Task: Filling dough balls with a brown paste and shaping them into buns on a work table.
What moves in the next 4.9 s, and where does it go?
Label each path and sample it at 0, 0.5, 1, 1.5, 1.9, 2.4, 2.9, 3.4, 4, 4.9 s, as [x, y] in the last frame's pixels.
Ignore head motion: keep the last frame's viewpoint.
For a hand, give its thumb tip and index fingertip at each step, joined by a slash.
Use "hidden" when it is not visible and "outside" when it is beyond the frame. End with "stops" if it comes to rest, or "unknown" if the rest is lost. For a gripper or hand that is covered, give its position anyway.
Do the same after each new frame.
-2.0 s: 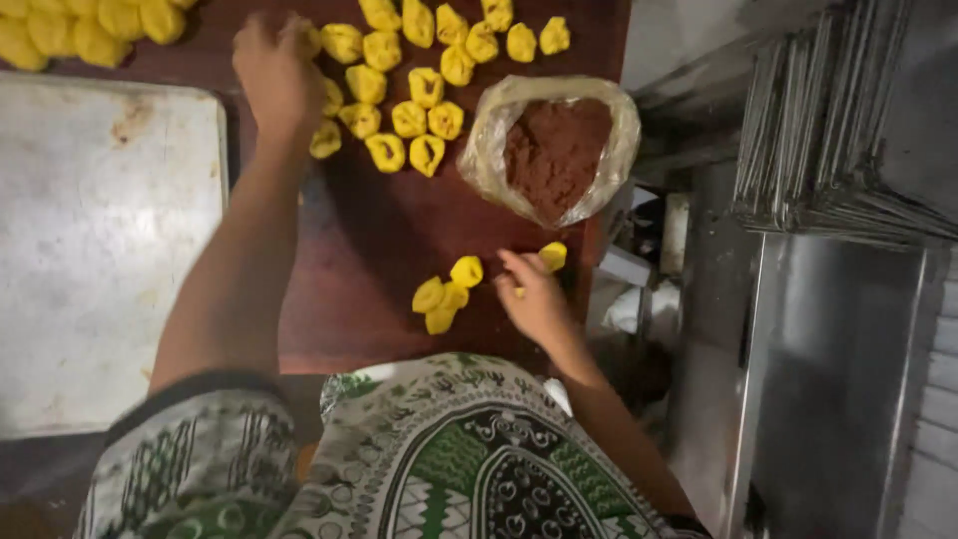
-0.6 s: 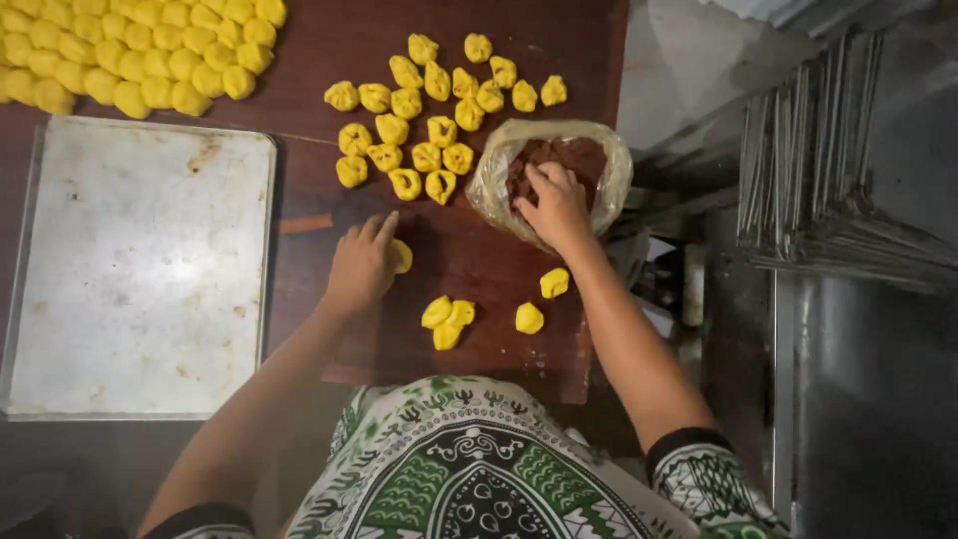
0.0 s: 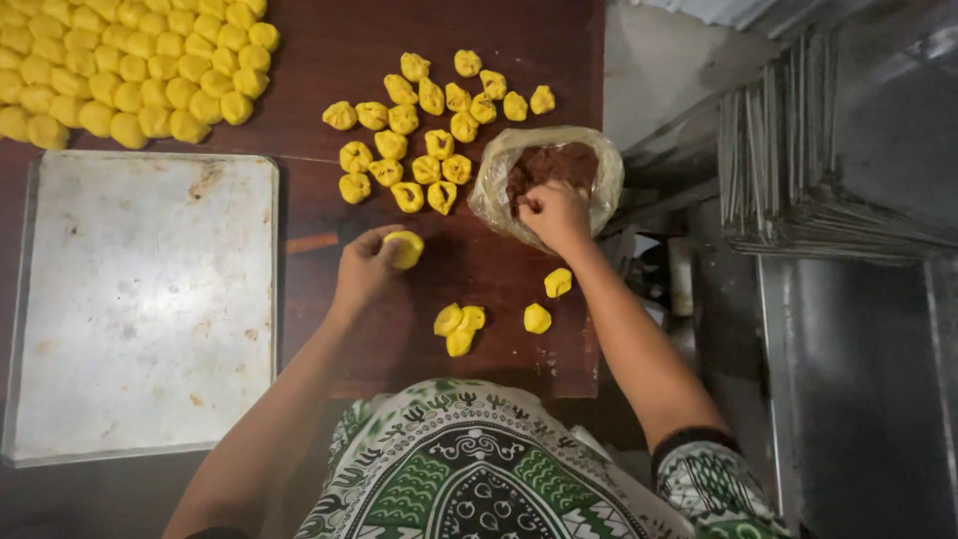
yellow dough ball: [401, 249] [445, 242] [448, 265] [404, 288] [375, 271] [331, 108] [355, 69] stops
yellow dough ball: [448, 319] [448, 319] [448, 319] [448, 319] [448, 319] [448, 319] [448, 319] [372, 295] [381, 289] [394, 281]
left hand: [398, 242]/[401, 231] [453, 250]/[450, 226] [450, 260]/[453, 237] [401, 297]/[395, 276] [369, 270]/[370, 256] [343, 132]/[349, 122] [427, 282]/[456, 254] [372, 309]/[383, 290] [421, 233]/[402, 196] [394, 279]/[385, 266]
right hand: [524, 209]/[532, 205] [483, 289]/[455, 246] [464, 289]/[463, 252] [417, 293]/[409, 275] [392, 279]/[386, 245] [471, 264]/[469, 252] [461, 336]/[482, 289] [484, 332]/[489, 298] [533, 303]/[540, 286] [516, 181]/[526, 163]

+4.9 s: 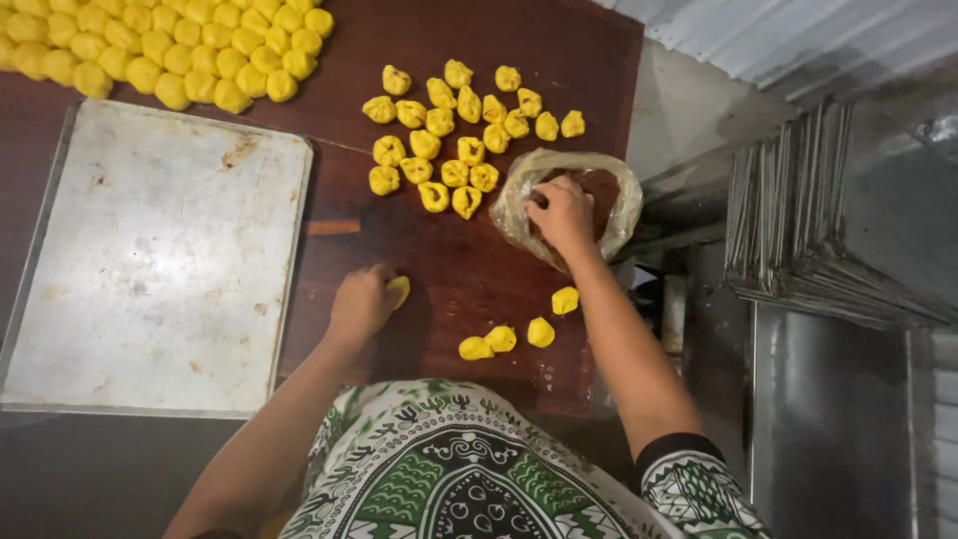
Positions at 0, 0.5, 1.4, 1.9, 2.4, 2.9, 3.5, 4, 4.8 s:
yellow dough ball: [397, 290] [438, 250] [478, 285] [422, 280] [408, 269] [400, 211] stops
yellow dough ball: [474, 349] [474, 349] [474, 349] [474, 349] [474, 349] [486, 340] [453, 330] [424, 322] [414, 310]
left hand: [396, 288]/[388, 274] [430, 249]/[428, 232] [479, 291]/[486, 266] [421, 302]/[417, 273] [405, 284]/[408, 275] [479, 342]/[485, 322] [424, 264]/[415, 222] [471, 264]/[464, 223] [406, 308]/[405, 294]
right hand: [526, 204]/[538, 188] [508, 254]/[494, 236] [497, 300]/[499, 272] [435, 293]/[436, 278] [450, 281]/[458, 248] [507, 344]/[509, 316] [532, 323]/[534, 287] [559, 268]/[569, 249] [542, 227]/[552, 218]

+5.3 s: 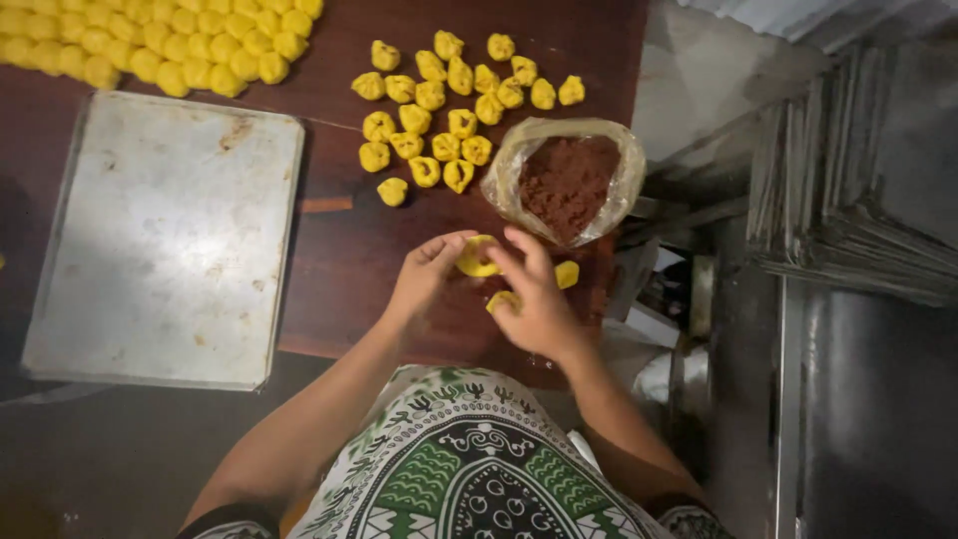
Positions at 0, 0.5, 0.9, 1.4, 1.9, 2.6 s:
yellow dough ball: [477, 256] [486, 265] [478, 271] [419, 293] [417, 288] [411, 289]
left hand: [462, 240]/[476, 234] [488, 267]/[494, 239] [478, 296]/[483, 253] [415, 292]/[421, 280] [421, 309]/[423, 285] [413, 303]/[413, 294]
right hand: [501, 297]/[495, 246] [503, 272]/[503, 253] [496, 289]/[499, 261] [432, 300]/[447, 245] [436, 300]/[446, 258] [431, 290]/[426, 269]

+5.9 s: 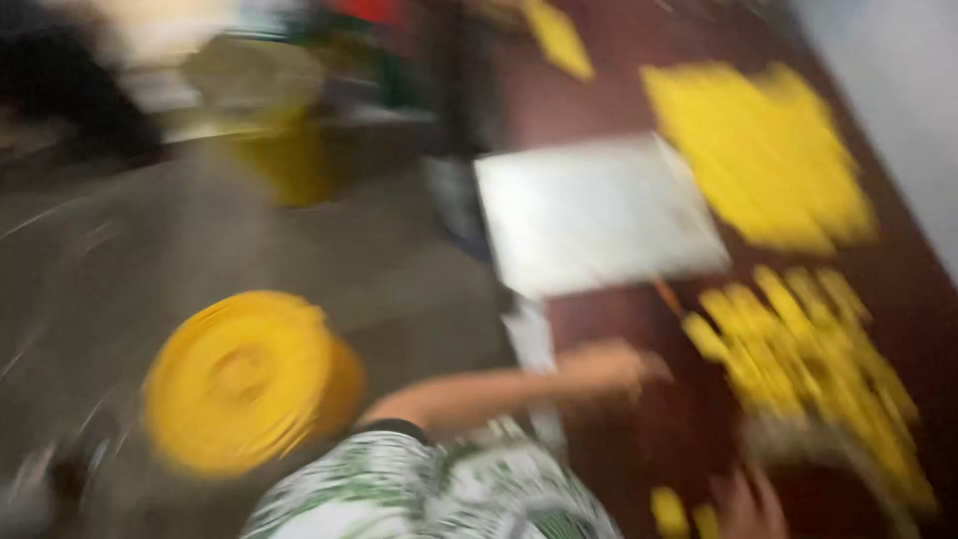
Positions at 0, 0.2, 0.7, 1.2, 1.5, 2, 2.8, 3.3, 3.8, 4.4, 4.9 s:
yellow dough ball: hidden hidden [682, 408] [705, 408] [690, 428] [667, 415] [806, 507] [751, 480] [749, 492] [678, 438] [676, 437]
yellow dough ball: [668, 512] [668, 512] [668, 512] [668, 512] [668, 512] [668, 512] [668, 512] [668, 512] [668, 512] [668, 512] outside
left hand: [634, 388]/[665, 375] [674, 423]/[709, 416] [674, 426]/[706, 413] [771, 490]/[825, 470] [787, 464]/[833, 446] [683, 419]/[709, 400] [819, 503]/[831, 506] [766, 482]/[781, 479] [746, 511]/[788, 487] [676, 457]/[718, 440] [683, 448]/[702, 445]

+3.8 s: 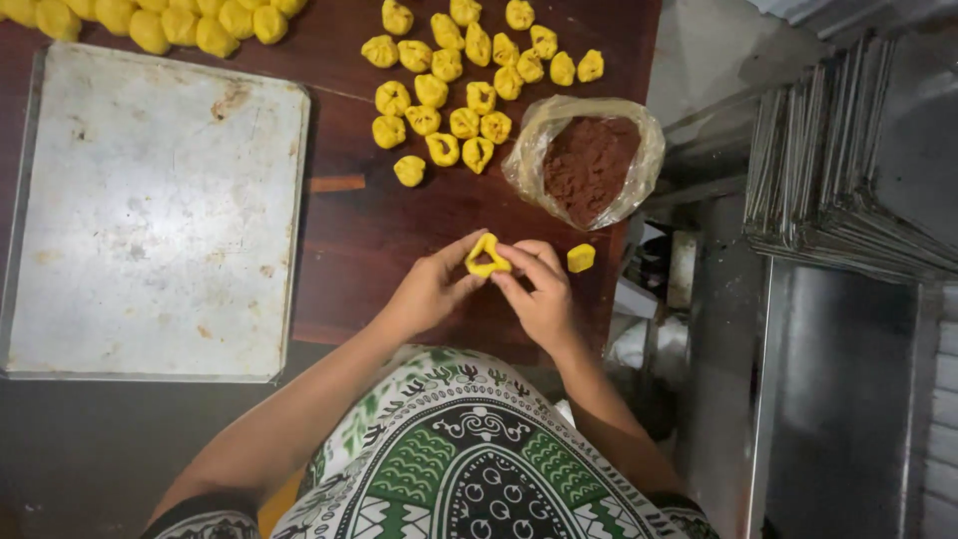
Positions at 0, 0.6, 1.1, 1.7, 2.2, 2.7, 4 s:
yellow dough ball: [486, 258] [442, 268] [441, 267] [358, 143] stops
yellow dough ball: [551, 287] [551, 287] [544, 289] [469, 273] hidden hidden [524, 231]
left hand: [481, 278]/[485, 234] [438, 288]/[441, 248] [439, 275]/[444, 260] [415, 214]/[407, 174] [542, 257]/[552, 216] [511, 243]/[511, 210] [533, 224]/[534, 211]
right hand: [495, 277]/[500, 249] [450, 274]/[452, 259] [529, 288]/[536, 271] [484, 288]/[506, 251] [600, 291]/[617, 271] [584, 212]/[599, 184] [564, 275]/[549, 228]

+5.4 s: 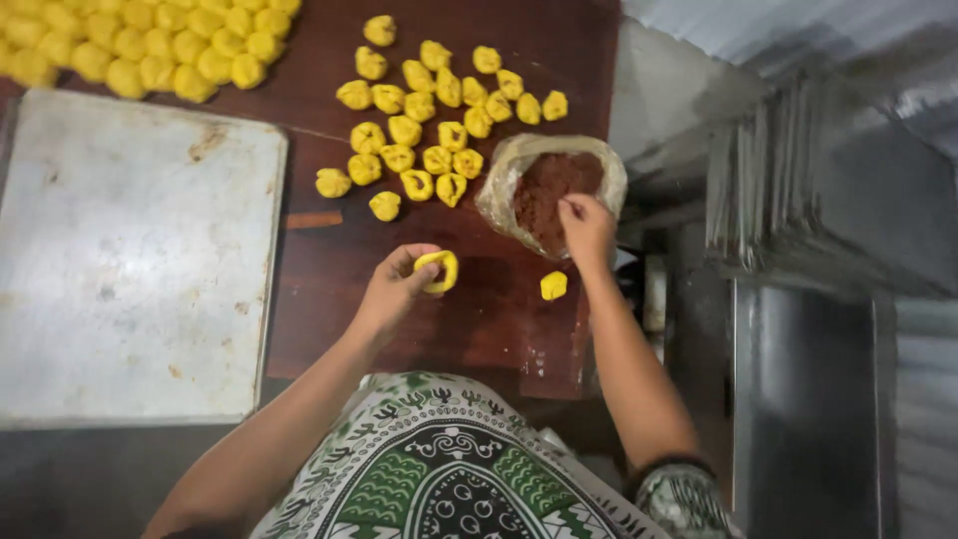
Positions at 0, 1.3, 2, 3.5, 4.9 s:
yellow dough ball: [437, 271] [428, 296] [423, 299] [316, 110] [316, 110]
yellow dough ball: [554, 284] [554, 284] [554, 284] hidden [449, 281]
left hand: [435, 264]/[438, 254] [425, 300]/[426, 279] [412, 306]/[416, 289] [450, 288]/[450, 247] [452, 273]/[448, 271]
right hand: [558, 205]/[563, 201] [437, 306]/[435, 288] [433, 303]/[433, 294] [505, 291]/[508, 264] [613, 208]/[597, 206]

